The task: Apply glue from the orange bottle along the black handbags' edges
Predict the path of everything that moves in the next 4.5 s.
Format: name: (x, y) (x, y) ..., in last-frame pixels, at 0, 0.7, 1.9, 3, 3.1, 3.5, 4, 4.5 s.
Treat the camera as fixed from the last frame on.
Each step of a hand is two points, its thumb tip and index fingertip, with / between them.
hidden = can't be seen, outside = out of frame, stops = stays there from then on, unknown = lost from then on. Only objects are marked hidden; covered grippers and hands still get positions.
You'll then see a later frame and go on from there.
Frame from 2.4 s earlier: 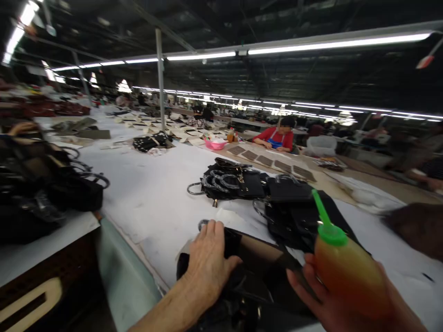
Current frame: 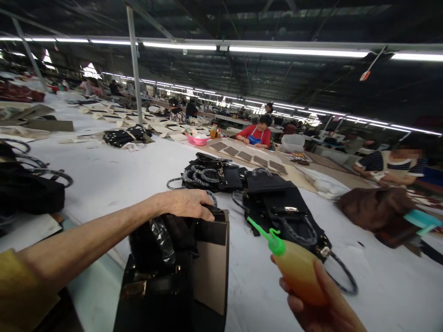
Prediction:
orange glue bottle with green nozzle: (300, 272) (281, 252) (280, 249) (274, 253) (272, 253) (271, 262) (267, 275) (262, 288)
black handbag with plastic-wrapped handles: (173, 275) (160, 282) (159, 280) (165, 278) (165, 278) (166, 282) stops
left hand: (212, 217)/(205, 221) (207, 235)/(201, 234) (207, 237)/(202, 234) (209, 232)/(202, 231) stops
right hand: (303, 264)/(289, 256) (284, 249)/(290, 235) (282, 249)/(288, 233) (276, 252)/(280, 237) (275, 254)/(279, 238) (272, 265)/(276, 245) (268, 277)/(271, 258) (264, 294)/(266, 269)

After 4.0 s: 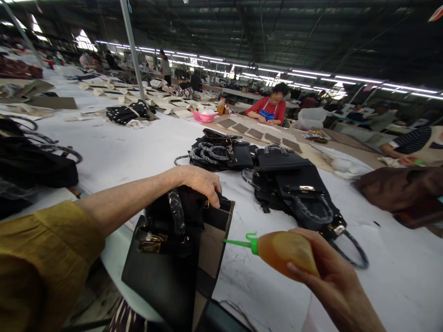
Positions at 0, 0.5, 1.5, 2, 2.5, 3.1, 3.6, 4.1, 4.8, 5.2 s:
orange glue bottle with green nozzle: (284, 254) (277, 264) (268, 287) (266, 295) (265, 306) (271, 251) (264, 228) (253, 225) (252, 229) (251, 230)
black handbag with plastic-wrapped handles: (179, 256) (179, 255) (181, 249) (181, 249) (183, 241) (195, 187) (194, 196) (189, 206) (184, 216) (184, 217)
left hand: (220, 208)/(213, 205) (218, 207)/(210, 205) (216, 204)/(208, 202) (217, 205)/(209, 202) (217, 201)/(211, 197) (213, 179)/(214, 171) (216, 193)/(215, 188) (214, 203)/(212, 199) (205, 219)/(211, 209) (205, 220)/(211, 210)
right hand: (286, 256)/(288, 237) (280, 271)/(280, 246) (269, 290)/(271, 266) (268, 296)/(268, 272) (266, 313)/(266, 283) (279, 248)/(274, 242) (268, 225)/(265, 223) (253, 224)/(258, 220) (255, 225)/(254, 226) (253, 225)/(254, 229)

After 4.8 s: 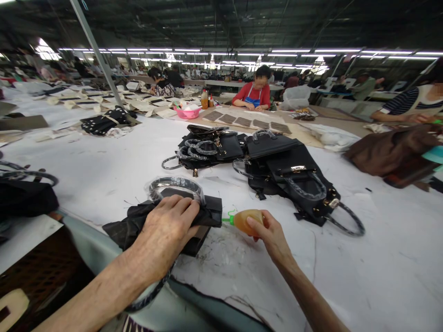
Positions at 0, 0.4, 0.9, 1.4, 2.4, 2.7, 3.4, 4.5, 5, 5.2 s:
orange glue bottle with green nozzle: (247, 221) (246, 223) (247, 228) (247, 236) (250, 252) (251, 251) (248, 258) (253, 253) (249, 243) (247, 232)
black handbag with plastic-wrapped handles: (170, 224) (169, 225) (169, 224) (171, 223) (172, 223) (172, 223) (171, 223) (171, 218) (170, 215) (171, 212)
left hand: (194, 222)/(198, 210) (194, 223)/(198, 212) (194, 223)/(198, 213) (195, 223)/(198, 214) (195, 222)/(197, 217) (196, 222)/(198, 215) (196, 223)/(198, 214) (197, 213)/(196, 210) (196, 211)/(194, 207) (197, 204)/(194, 201)
right hand: (249, 217)/(250, 218) (248, 217)/(250, 220) (248, 223)/(251, 225) (250, 232)/(250, 232) (253, 244)/(248, 246) (256, 241)/(249, 244) (254, 246)/(244, 251) (257, 243)/(252, 249) (253, 237)/(252, 241) (249, 229)/(252, 228)

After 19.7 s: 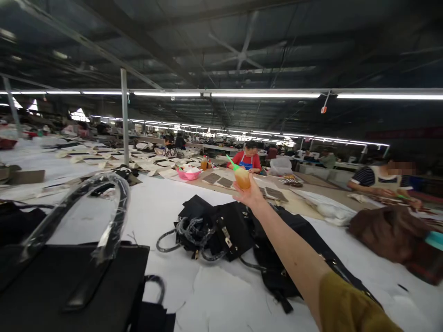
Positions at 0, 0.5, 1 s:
orange glue bottle with green nozzle: (242, 178) (314, 253) hidden
right hand: (247, 175)/(239, 178) (319, 251)/(303, 244) unknown

